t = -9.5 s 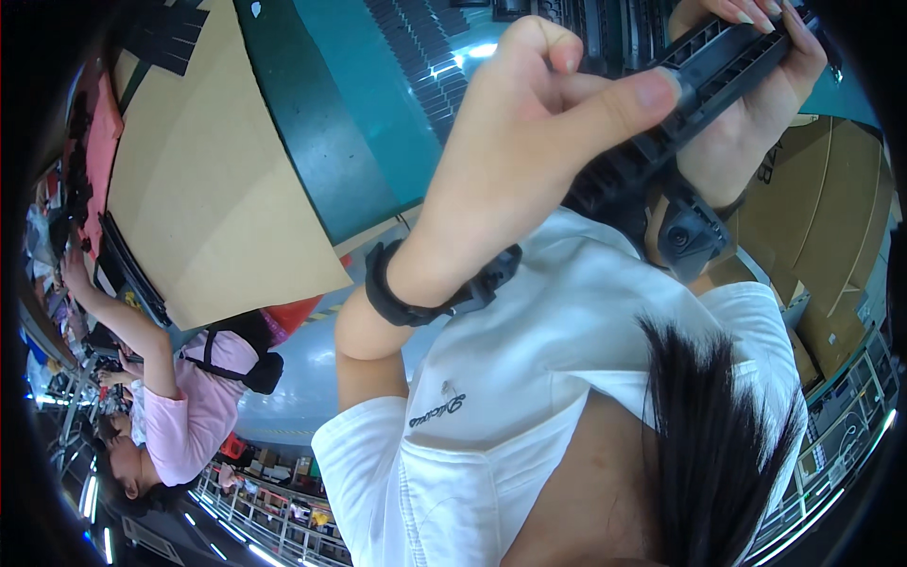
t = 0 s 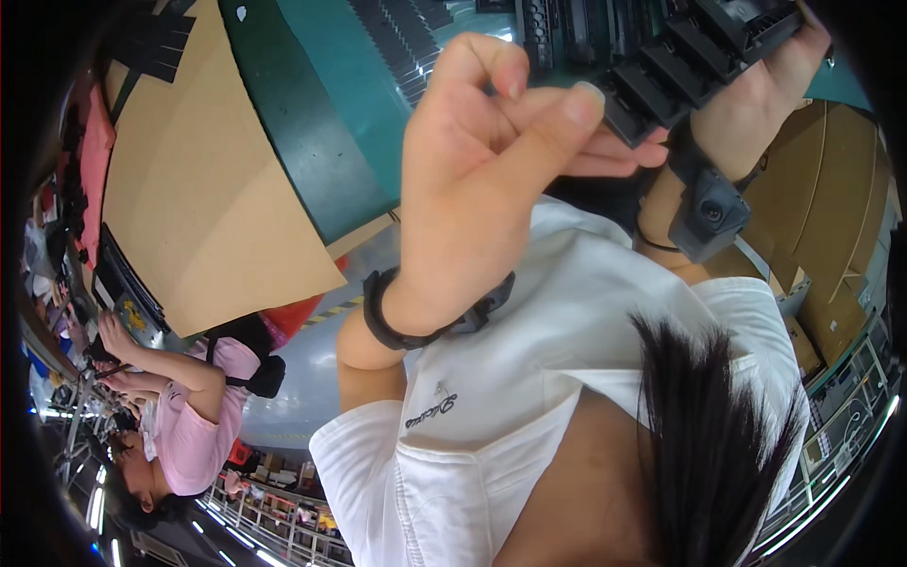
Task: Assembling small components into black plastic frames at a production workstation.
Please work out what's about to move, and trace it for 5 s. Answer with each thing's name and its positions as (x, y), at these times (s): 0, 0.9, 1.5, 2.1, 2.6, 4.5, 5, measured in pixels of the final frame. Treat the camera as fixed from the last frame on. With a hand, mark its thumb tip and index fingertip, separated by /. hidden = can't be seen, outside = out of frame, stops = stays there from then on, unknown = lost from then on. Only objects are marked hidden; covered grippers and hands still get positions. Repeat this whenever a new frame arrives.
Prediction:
bundle of black plastic frames: (737, 35) (733, 10) (721, 9) outside (137, 197) (141, 243) (141, 243)
left hand: (577, 80)/(525, 84) (628, 36)/(588, 60) (648, 54)/(623, 79) (446, 158)/(448, 117) (170, 221)/(151, 235) (489, 18)/outside (416, 2)/(539, 60)

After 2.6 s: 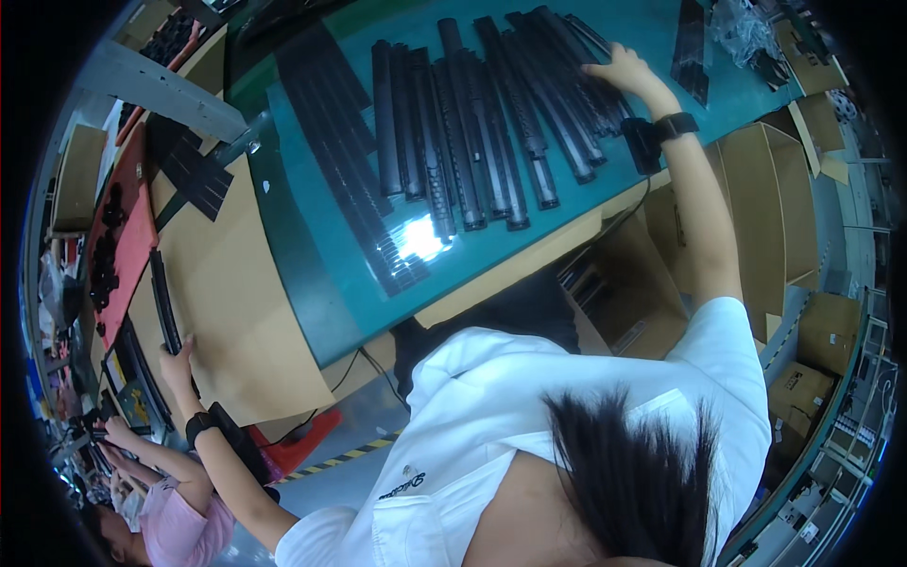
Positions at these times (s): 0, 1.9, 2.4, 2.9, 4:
bundle of black plastic frames: (164, 302) (182, 327) stops
bundle of black plastic frames: hidden (443, 156) (446, 181) (453, 182) (451, 192)
left hand: (188, 336)/(169, 342) (418, 200)/(423, 184) (369, 199)/(440, 226) (410, 207)/(451, 216) (437, 221)/(490, 249)
right hand: (569, 71)/(601, 41) (459, 118)/(455, 81) (490, 160)/(466, 147) (484, 136)/(445, 146) (461, 94)/(445, 102)

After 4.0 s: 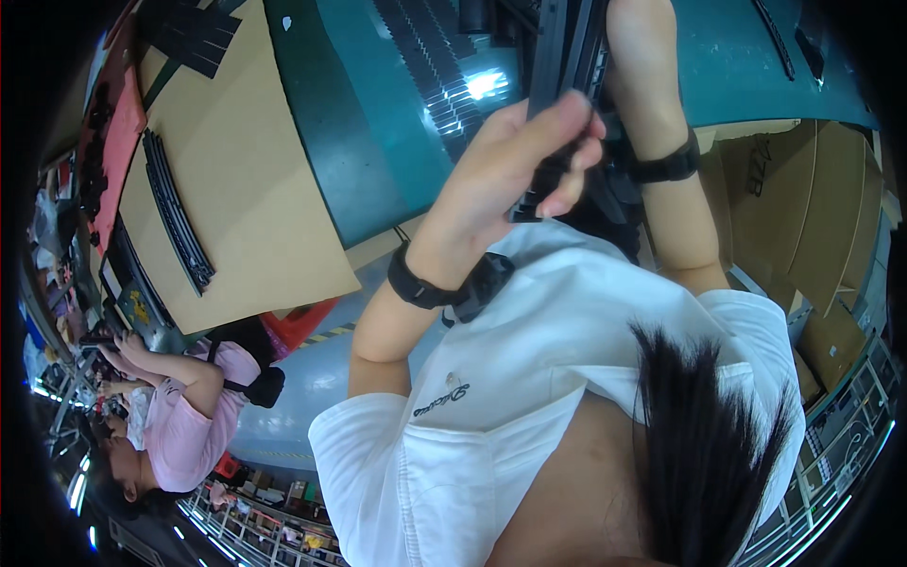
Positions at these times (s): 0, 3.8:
bundle of black plastic frames: (570, 50) (669, 60)
left hand: (562, 80)/(606, 135) (523, 59)/(499, 42)

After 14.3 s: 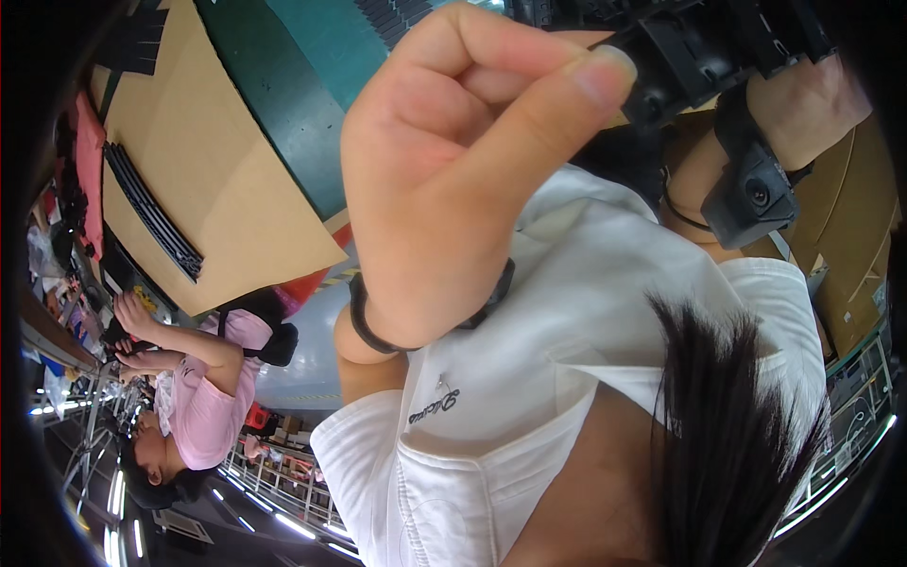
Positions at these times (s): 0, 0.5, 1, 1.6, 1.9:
bundle of black plastic frames: (744, 31) (724, 21) outside hidden hidden
left hand: (471, 64)/(496, 59) (507, 34)/(494, 38) (561, 5)/(503, 22) (647, 11)/(549, 14) outside/(529, 30)

